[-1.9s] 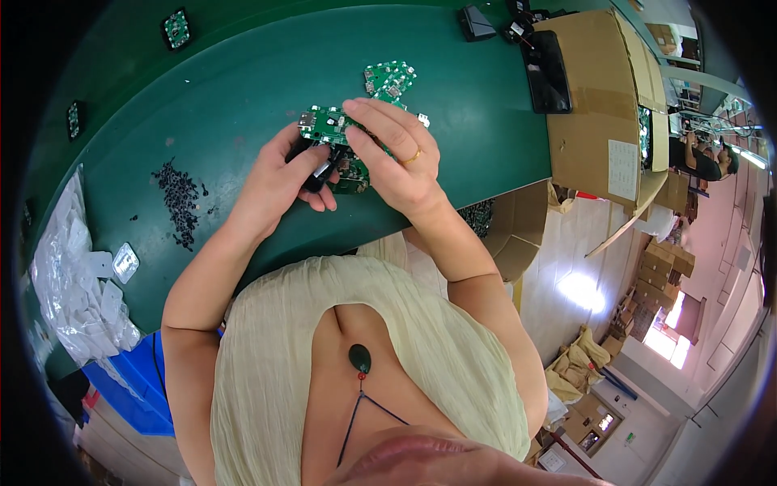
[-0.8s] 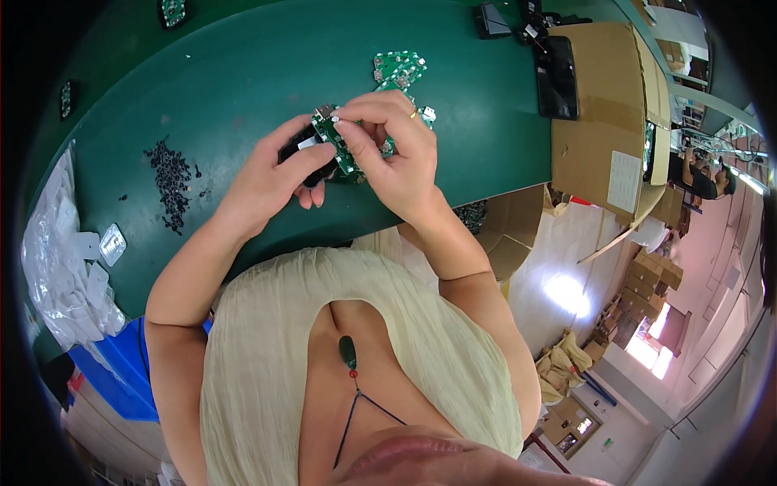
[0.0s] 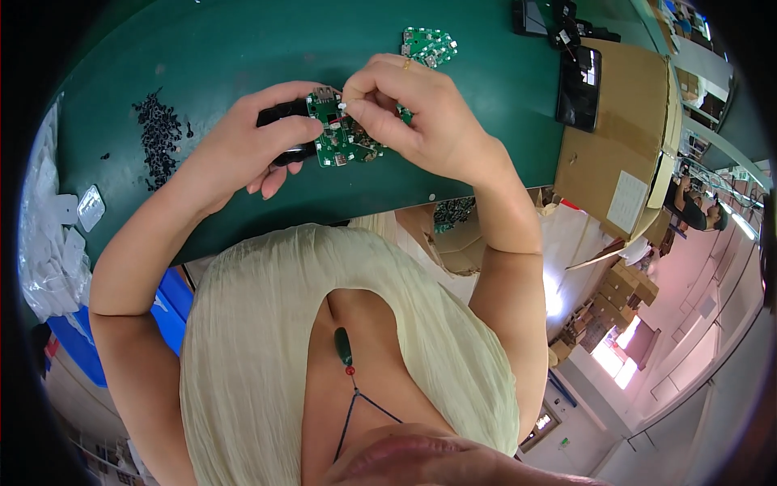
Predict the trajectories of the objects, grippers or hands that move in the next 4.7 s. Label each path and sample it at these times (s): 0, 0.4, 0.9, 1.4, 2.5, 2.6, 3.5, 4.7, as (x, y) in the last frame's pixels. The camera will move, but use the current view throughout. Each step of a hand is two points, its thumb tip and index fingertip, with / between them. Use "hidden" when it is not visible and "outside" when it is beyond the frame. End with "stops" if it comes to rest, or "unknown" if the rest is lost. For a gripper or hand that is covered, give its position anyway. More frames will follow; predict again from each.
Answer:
black plastic housing: (289, 131) (286, 127) (294, 122) (299, 117) (284, 101) (282, 101) (288, 118) (290, 123)
green circuit board: (330, 126) (327, 120) (329, 116) (332, 113) (326, 94) (325, 94) (324, 109) (325, 111)
left hand: (321, 119)/(329, 102) (316, 115)/(325, 97) (321, 113)/(321, 91) (325, 110)/(328, 89) (306, 85)/(317, 60) (303, 81)/(314, 59) (315, 96)/(325, 82) (313, 102)/(317, 82)
right hand: (357, 110)/(357, 104) (353, 107)/(355, 102) (358, 122)/(352, 109) (362, 123)/(353, 107) (376, 81)/(357, 70) (365, 80)/(356, 71) (347, 109)/(357, 99) (349, 99)/(355, 99)

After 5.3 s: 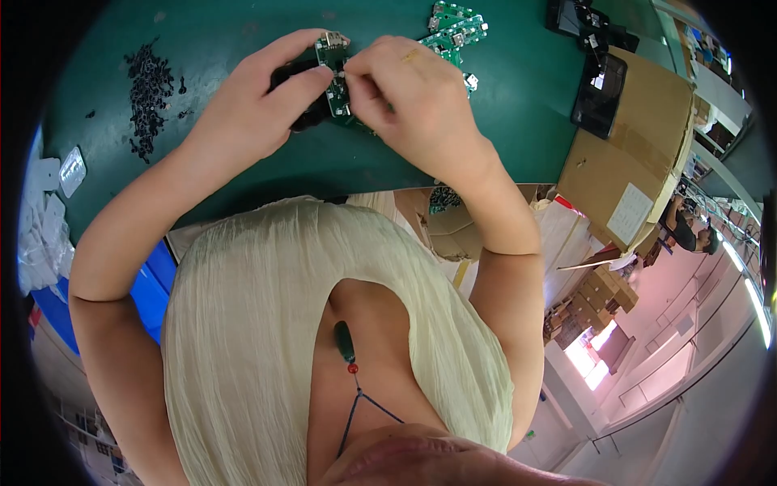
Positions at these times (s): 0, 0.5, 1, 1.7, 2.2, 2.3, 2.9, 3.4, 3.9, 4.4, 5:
black plastic housing: (302, 95) (295, 93) (300, 64) (330, 53) (335, 48) (345, 42) outside hidden hidden hidden hidden
green circuit board: (336, 78) (344, 70) (324, 94) (336, 57) (337, 48) (345, 43) outside hidden hidden hidden hidden
black plastic housing: hidden hidden hidden hidden hidden hidden hidden outside (346, 34) (325, 46) (351, 51)
green circuit board: hidden hidden hidden hidden hidden hidden hidden hidden hidden (437, 38) (468, 37)
left hand: (326, 66)/(337, 44) (301, 42)/(332, 41) (319, 57)/(345, 28) (308, 45)/(327, 9) (327, 47)/(334, 0) (330, 39)/outside outside unknown
right hand: (359, 72)/(361, 62) (330, 126)/(351, 20) (332, 114)/(341, 83) (351, 69)/(357, 53) (354, 60)/(367, 27) (349, 60)/outside (364, 3)/outside outside (394, 35)/outside (466, 32)/(492, 23) (492, 48)/(493, 41)

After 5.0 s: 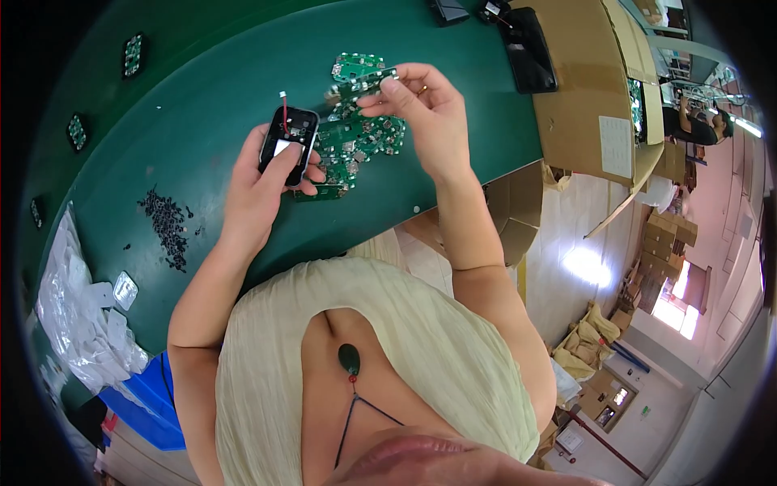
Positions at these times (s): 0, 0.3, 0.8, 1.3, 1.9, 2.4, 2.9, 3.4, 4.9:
black plastic housing: (288, 146) (283, 146) (274, 150) (276, 148) (279, 146) (286, 153) (274, 156) (272, 158) (255, 190)
green circuit board: (363, 85) (355, 96) (302, 119) (302, 119) (296, 132) (305, 141) (294, 145) (292, 147) (285, 169)
left hand: (294, 141)/(300, 129) (285, 141)/(278, 122) (284, 138)/(277, 116) unknown
right hand: (385, 82)/(386, 75) (384, 95)/(381, 92) (336, 111)/(330, 95) (336, 110)/(330, 96) (323, 129)/(328, 109) (333, 115)/(332, 99) (305, 133)/(299, 115) (305, 130)/(302, 125) (311, 158)/(298, 151)

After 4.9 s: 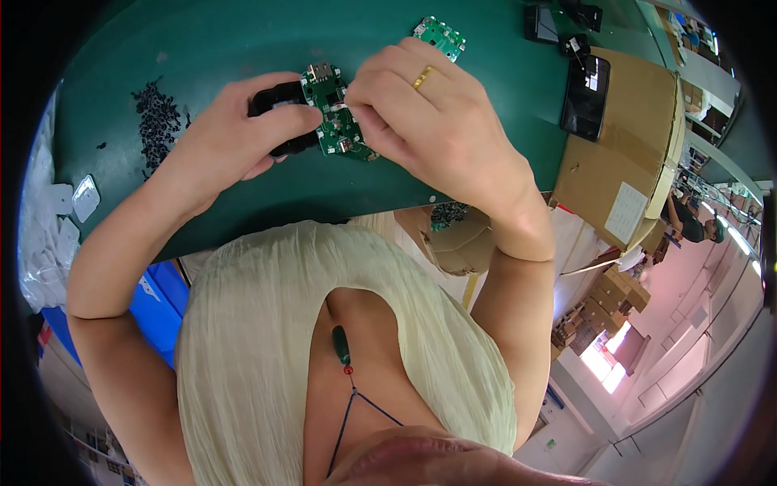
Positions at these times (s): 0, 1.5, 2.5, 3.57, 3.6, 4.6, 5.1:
black plastic housing: (284, 118) (292, 123) (316, 86) (318, 74) (324, 67) hidden hidden
green circuit board: (330, 108) (332, 113) (334, 102) (322, 75) (324, 68) hidden hidden
black plastic housing: hidden hidden hidden hidden hidden outside (367, 9)
left hand: (313, 106)/(303, 85) (320, 106)/(323, 98) (310, 79)/(323, 49) (314, 71)/(328, 45) (314, 66)/(329, 41) unknown
right hand: (371, 108)/(369, 97) (339, 160)/(321, 75) (350, 112)/(356, 100) (343, 87)/(345, 57) (340, 85)/(347, 46) outside (368, 51)/outside

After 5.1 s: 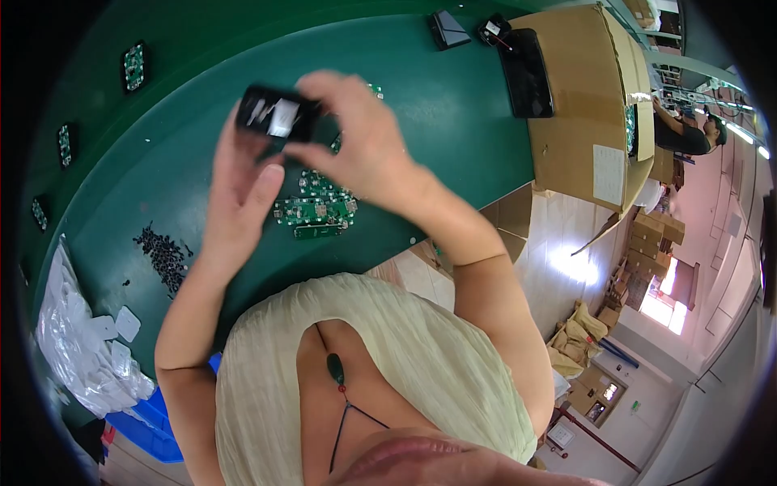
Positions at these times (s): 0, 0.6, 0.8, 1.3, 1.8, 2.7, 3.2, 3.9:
black plastic housing: (278, 114) (278, 194) (290, 196) (303, 209) (303, 210) (304, 211) (299, 201) (293, 225)
green circuit board: (358, 106) (357, 105) (354, 114) (293, 184) (293, 183) (298, 187) (297, 197) (298, 215)
left hand: (275, 165)/(246, 104) (284, 182)/(289, 170) (287, 185)/(298, 172) (301, 198)/(310, 187) (301, 201)/(310, 192) (304, 199)/(310, 189) (298, 202)/(306, 174) (306, 208)/(306, 188)
right hand: (299, 147)/(307, 85) (363, 108)/(373, 96) (366, 115)/(365, 102) (347, 168)/(332, 173) (348, 175)/(329, 178) (349, 177)/(333, 181) (353, 200)/(320, 204) (302, 193)/(297, 174)

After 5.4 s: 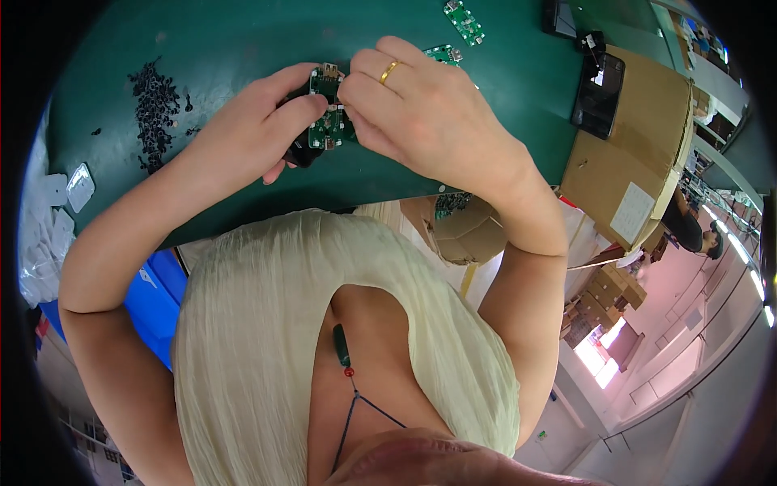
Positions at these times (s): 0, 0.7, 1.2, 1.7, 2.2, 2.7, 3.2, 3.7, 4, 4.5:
green circuit board: (325, 107) (334, 109) (324, 102) (333, 98) (327, 100) (330, 98) (329, 89) (324, 87) (320, 99) (316, 98)
left hand: (325, 98)/(334, 95) (333, 97)/(337, 94) (325, 92)/(330, 110) (329, 81)/(335, 104) (324, 84)/(336, 96) (326, 81)/(338, 92) (325, 72)/(334, 86) (321, 72)/(328, 94) (319, 87)/(326, 107) (316, 88)/(322, 102)
right hand: (365, 111)/(361, 98) (361, 120)/(353, 102) (350, 121)/(347, 102) (374, 116)/(368, 88) (350, 111)/(346, 90) (363, 90)/(360, 77) (362, 80)/(360, 67) (355, 92)/(360, 73) (348, 105)/(349, 87) (348, 106)/(357, 92)

